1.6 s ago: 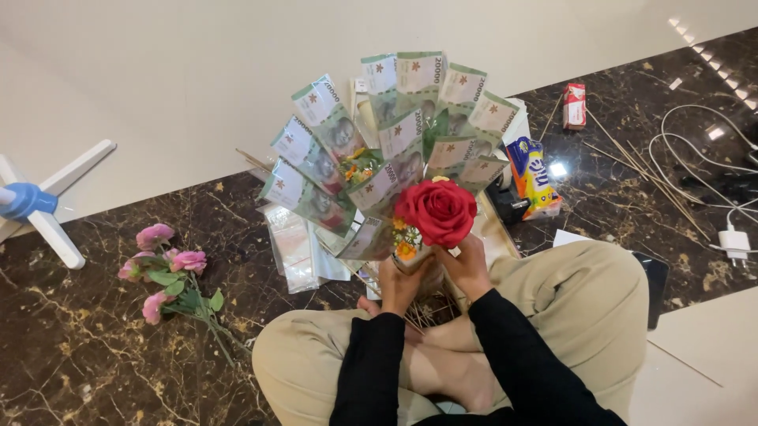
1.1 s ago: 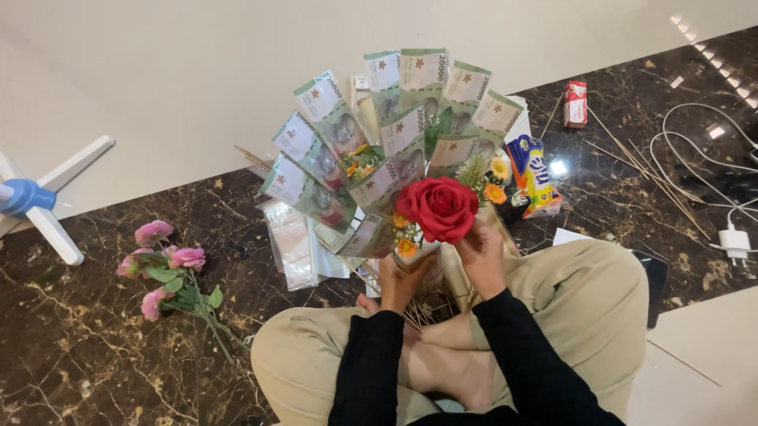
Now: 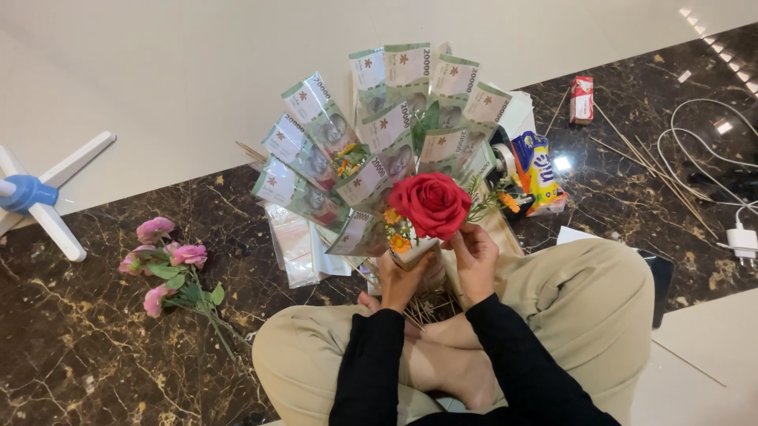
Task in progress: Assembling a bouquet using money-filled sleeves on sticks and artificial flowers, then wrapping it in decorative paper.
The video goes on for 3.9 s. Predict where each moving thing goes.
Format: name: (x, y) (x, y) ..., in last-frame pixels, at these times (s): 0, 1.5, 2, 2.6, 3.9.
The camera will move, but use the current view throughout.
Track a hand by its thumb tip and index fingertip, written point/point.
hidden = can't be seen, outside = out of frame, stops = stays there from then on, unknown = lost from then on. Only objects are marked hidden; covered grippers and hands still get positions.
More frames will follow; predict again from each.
money bouquet with red rose: (393, 174) (395, 175) (394, 175) (396, 176) (415, 172)
orange and yellow flower sprig: (493, 198) (480, 192) (481, 193) (476, 202) (472, 208)
orange and yellow flower sprig: (398, 231) (400, 234) (398, 234) (398, 235) (382, 218)
right hand: (455, 230)/(453, 229) (443, 230)/(444, 236) (440, 237)/(439, 233) (434, 239)/(433, 229) (419, 284)/(430, 229)

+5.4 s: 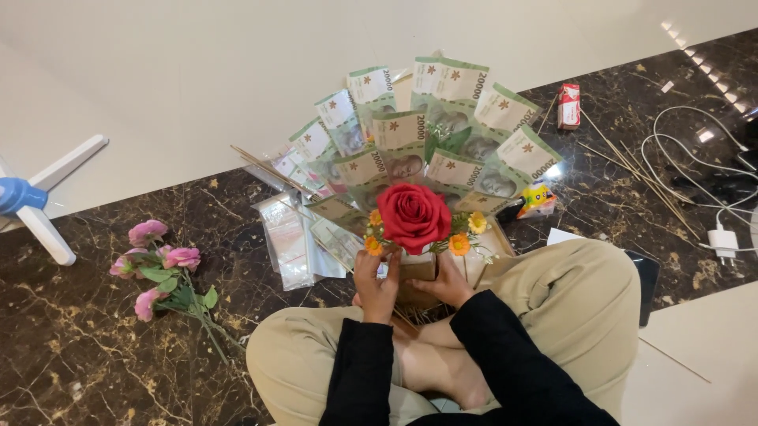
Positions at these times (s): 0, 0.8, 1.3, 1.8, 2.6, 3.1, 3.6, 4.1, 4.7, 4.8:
orange and yellow flower sprig: (375, 235) (372, 229) (314, 254) (320, 251) (336, 242) (346, 238) (351, 233) (355, 232) stops
left hand: (397, 252)/(397, 248) (399, 257)/(395, 257) (364, 285)/(359, 278) (371, 248)/(369, 246) (377, 248)/(375, 247) (380, 249)/(380, 247) (383, 250)/(381, 246) (387, 252)/(387, 251) stops

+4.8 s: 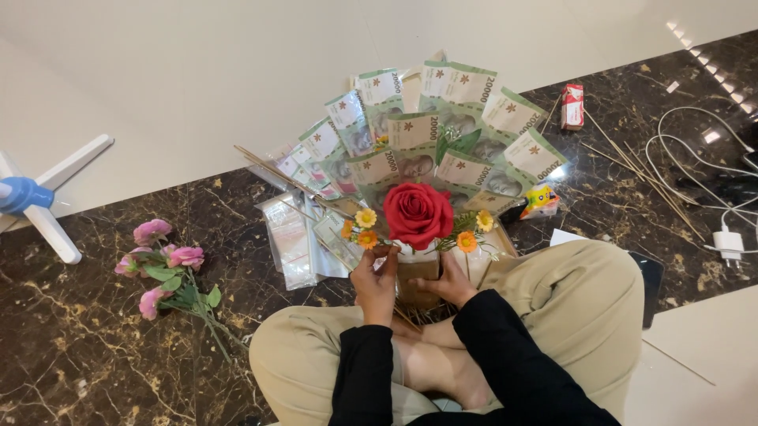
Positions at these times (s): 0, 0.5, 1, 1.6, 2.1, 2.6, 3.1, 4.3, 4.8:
money bouquet with red rose: (417, 186) (418, 187) (413, 183) (410, 195) (396, 198) (366, 177) (358, 175) (223, 165) (203, 171)
orange and yellow flower sprig: (471, 231) (471, 229) (468, 224) (472, 243) (467, 234) (443, 199) (437, 196) (284, 163) (267, 164)
orange and yellow flower sprig: (362, 231) (375, 231) (358, 229) (365, 268) (375, 293) (359, 256) (350, 257) (190, 209) (170, 220)
left hand: (392, 249)/(392, 250) (399, 253)/(397, 250) (393, 250)/(394, 249) (434, 277)/(413, 281) (355, 256)/(372, 245) (411, 264)/(371, 244) (404, 263)/(373, 251) (293, 237)/(249, 236) (288, 238)/(250, 236)
right hand: (410, 289)/(422, 247) (413, 286)/(424, 247) (412, 288)/(423, 244) (417, 288)/(416, 255) (430, 284)/(425, 255) (439, 279)/(437, 259) (439, 281)/(438, 261) (428, 270)/(430, 256) (393, 290)/(401, 252)

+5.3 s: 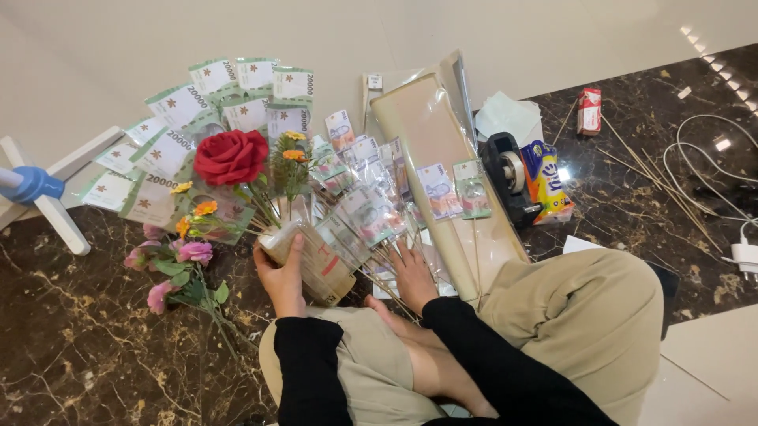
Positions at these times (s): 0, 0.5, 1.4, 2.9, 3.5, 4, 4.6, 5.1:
money bouquet with red rose: (227, 168) (238, 166) (272, 174) (313, 200) stops
orange and yellow flower sprig: (290, 163) (298, 162) (313, 161) (346, 184) stops
orange and yellow flower sprig: (195, 211) (204, 206) (230, 193) (274, 186) stops
plastic pack of wrapping paper: (436, 160) (436, 160) (436, 160) (409, 190) (403, 202) (405, 198) (379, 208) (401, 185)
purple banknote sleeve on stick: (438, 192) (438, 193) (361, 200) hidden hidden hidden hidden hidden
green banknote sleeve on stick: (471, 189) (466, 193) (389, 214) hidden hidden hidden hidden hidden
left hand: (304, 235)/(269, 234) (308, 234)/(267, 234) (324, 224)/(292, 230) (323, 231)/(294, 240) (389, 253)/(377, 235) (386, 245)/(371, 225) (349, 232)/(351, 216) (356, 231)/(349, 209)
right hand: (399, 277)/(392, 251) (449, 256)/(460, 234) (383, 254)/(379, 239) (405, 255)/(404, 251) (438, 259)/(438, 239) (471, 244)/(471, 224) (470, 234)/(475, 228) (462, 232)/(468, 218)

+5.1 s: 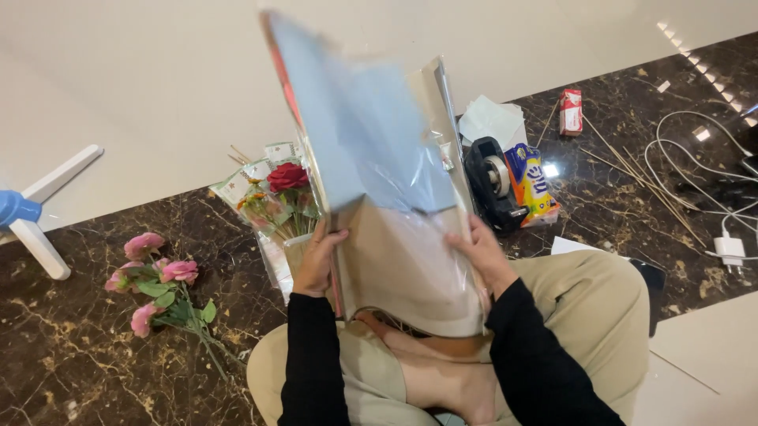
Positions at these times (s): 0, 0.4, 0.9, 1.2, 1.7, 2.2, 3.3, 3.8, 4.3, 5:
plastic pack of wrapping paper: (385, 189) (414, 197) (409, 188) (409, 190) (404, 182) (407, 185) (407, 184) (406, 184) (404, 182) (399, 178)
left hand: (341, 237)/(334, 214) (370, 228)/(362, 206) (409, 261)/(406, 246) (407, 266)/(404, 255) (394, 240)/(391, 234) (400, 246)/(397, 235) (413, 308)/(410, 281) (426, 306)/(405, 281) (425, 268)/(403, 254) (384, 242)/(378, 243)
right hand: (448, 234)/(453, 220) (445, 215)/(447, 198) (439, 243)/(436, 232) (442, 285)/(438, 280) (400, 311)/(404, 283) (420, 268)/(424, 274) (438, 251)/(429, 249) (423, 264)/(411, 266) (486, 256)/(465, 251) (465, 264)/(458, 261)

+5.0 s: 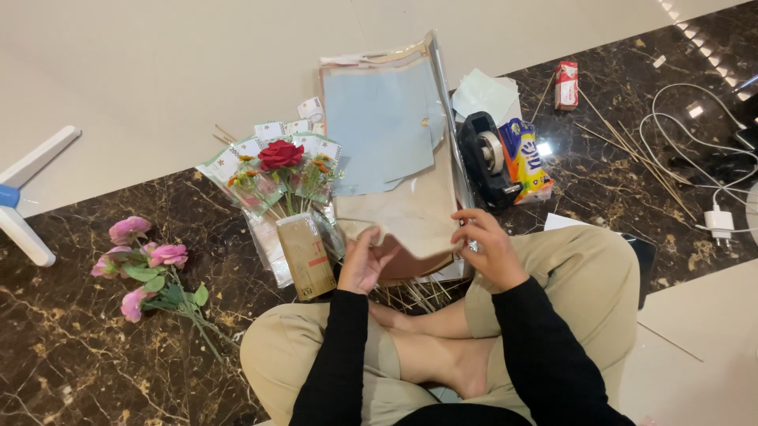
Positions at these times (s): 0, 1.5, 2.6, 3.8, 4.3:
left hand: (377, 228)/(372, 230) (444, 264)/(434, 252) (423, 253)/(417, 261) (419, 242)/(419, 249) (406, 230)/(409, 238)
right hand: (459, 248)/(451, 245) (460, 223)/(460, 221) (433, 256)/(443, 251) (454, 293)/(468, 298) (456, 271)/(461, 272)

